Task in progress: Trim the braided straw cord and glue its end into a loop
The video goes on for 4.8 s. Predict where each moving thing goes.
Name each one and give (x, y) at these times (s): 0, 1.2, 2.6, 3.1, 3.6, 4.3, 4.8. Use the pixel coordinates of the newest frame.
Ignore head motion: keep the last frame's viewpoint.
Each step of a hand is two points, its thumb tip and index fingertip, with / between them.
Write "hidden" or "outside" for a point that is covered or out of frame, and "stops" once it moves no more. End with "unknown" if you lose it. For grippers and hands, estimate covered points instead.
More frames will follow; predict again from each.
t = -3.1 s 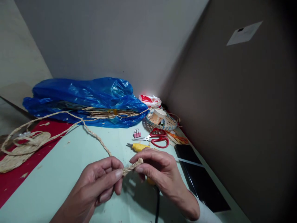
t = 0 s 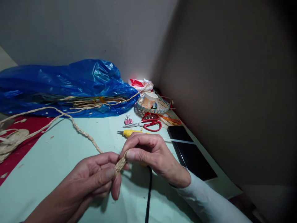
braided straw cord: (119, 166) (113, 163) (115, 157) (115, 156) (115, 156) (119, 165) (117, 158)
left hand: (121, 166)/(121, 177) (111, 166)/(117, 165) (118, 157)/(119, 166) unknown
right hand: (123, 154)/(123, 159) (119, 159)/(121, 168) (128, 139)/(128, 144) (120, 152)/(133, 154) (131, 134)/(125, 141) (118, 153)/(126, 159) (116, 151)/(120, 156)

